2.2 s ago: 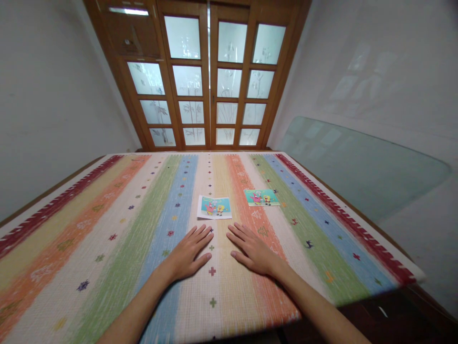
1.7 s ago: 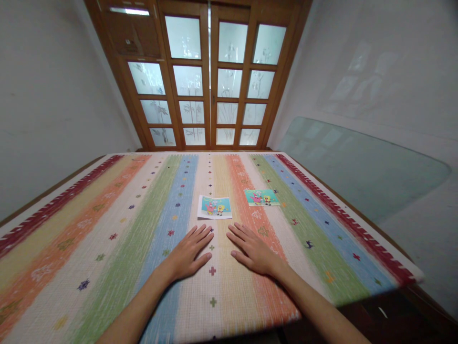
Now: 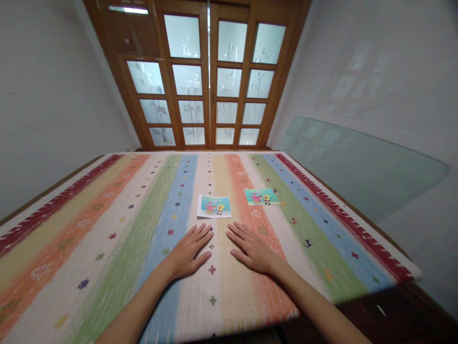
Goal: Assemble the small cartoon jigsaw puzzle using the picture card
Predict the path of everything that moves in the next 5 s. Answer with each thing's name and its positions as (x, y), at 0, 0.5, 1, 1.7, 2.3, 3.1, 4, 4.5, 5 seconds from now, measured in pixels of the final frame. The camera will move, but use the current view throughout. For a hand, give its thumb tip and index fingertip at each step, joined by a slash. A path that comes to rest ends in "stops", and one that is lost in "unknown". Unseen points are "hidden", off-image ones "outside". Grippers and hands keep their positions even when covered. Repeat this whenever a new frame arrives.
small cartoon jigsaw puzzle: (262, 197) (262, 197) (262, 197) (261, 197) (251, 201) (225, 215) (196, 208) (191, 205) (190, 208)
white-bordered cartoon picture card: (214, 206) (214, 206) (214, 206) (142, 224) (119, 230) (126, 229) stops
left hand: (209, 255)/(216, 234) (209, 254)/(215, 234) (227, 233)/(231, 221) (158, 228)/(159, 227) (156, 221)/(160, 217) (219, 221)/(220, 214) (185, 208)/(188, 200) (192, 203)/(188, 199) (187, 202)/(183, 202)
right hand: (232, 254)/(225, 234) (232, 253)/(224, 234) (235, 247)/(228, 241) (262, 205)/(260, 202) (259, 201)/(262, 197) (230, 211)/(231, 203) (193, 206)/(191, 199) (195, 205)/(189, 200) (191, 205)/(187, 197)

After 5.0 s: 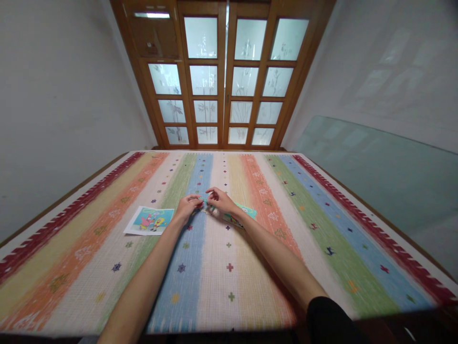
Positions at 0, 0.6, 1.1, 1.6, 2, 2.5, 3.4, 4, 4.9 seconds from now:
small cartoon jigsaw puzzle: (208, 205) (206, 205) (204, 206) (207, 207) (202, 206) (204, 207) (211, 207) (240, 215) (224, 216)
left hand: (204, 200)/(201, 199) (205, 198)/(203, 205) (201, 200)/(201, 205) (205, 213)/(207, 214) (201, 206)/(206, 204) (207, 203)/(206, 203) (214, 211)/(207, 198) (195, 192)/(195, 188) (220, 217)/(220, 201)
right hand: (208, 203)/(205, 195) (204, 204)/(206, 194) (206, 203)/(203, 193) (208, 216)/(209, 214) (206, 206)/(204, 207) (205, 207)/(205, 202) (221, 208)/(211, 206) (248, 227)/(251, 213) (230, 219)/(228, 203)

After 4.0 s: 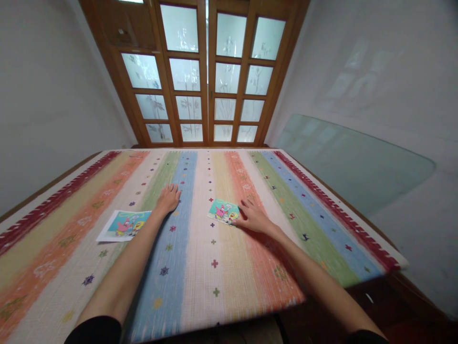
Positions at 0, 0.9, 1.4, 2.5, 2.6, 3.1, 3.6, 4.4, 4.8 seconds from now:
small cartoon jigsaw puzzle: (225, 212) (209, 214) (204, 217) (189, 205) (189, 205) (193, 206) (196, 205) (199, 205) (188, 204)
left hand: (179, 192)/(178, 188) (205, 216)/(205, 199) (201, 210)/(201, 208) (184, 195)/(186, 194) (184, 195)/(185, 195) (181, 204)/(184, 202) (191, 205)/(195, 204) (195, 209)/(196, 205) (181, 204)/(183, 205)
right hand: (233, 223)/(236, 209) (215, 216)/(213, 201) (210, 215)/(209, 206) (189, 193)/(188, 195) (189, 195)/(188, 194) (202, 203)/(198, 199) (200, 209)/(196, 207) (206, 209)/(202, 203) (194, 213)/(192, 210)

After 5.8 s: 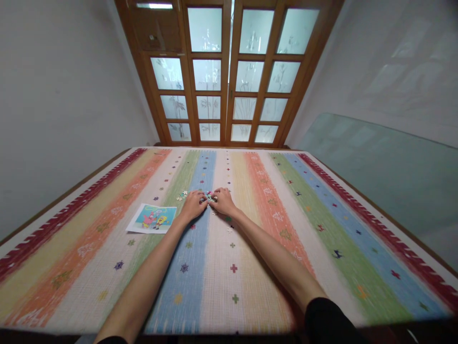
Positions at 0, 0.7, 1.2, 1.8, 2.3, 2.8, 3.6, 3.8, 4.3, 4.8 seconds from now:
small cartoon jigsaw puzzle: (209, 199) (212, 201) (205, 204) (196, 204) (199, 205) (199, 204) (210, 202) (208, 200) (197, 199) (189, 202)
left hand: (206, 201)/(208, 202) (206, 201)/(212, 197) (201, 208)/(192, 196) (190, 192)/(193, 188) (195, 198)/(196, 194) (196, 216)/(192, 191) (209, 198)/(208, 190) (204, 192)/(204, 190) (183, 197)/(182, 190) (178, 209)/(176, 196)
right hand: (208, 203)/(210, 200) (213, 198)/(210, 195) (228, 237)/(222, 203) (199, 201)/(196, 194) (198, 218)/(195, 198) (206, 220)/(202, 192) (219, 189)/(217, 194) (216, 201)/(215, 197) (205, 201)/(205, 199) (189, 211)/(196, 191)

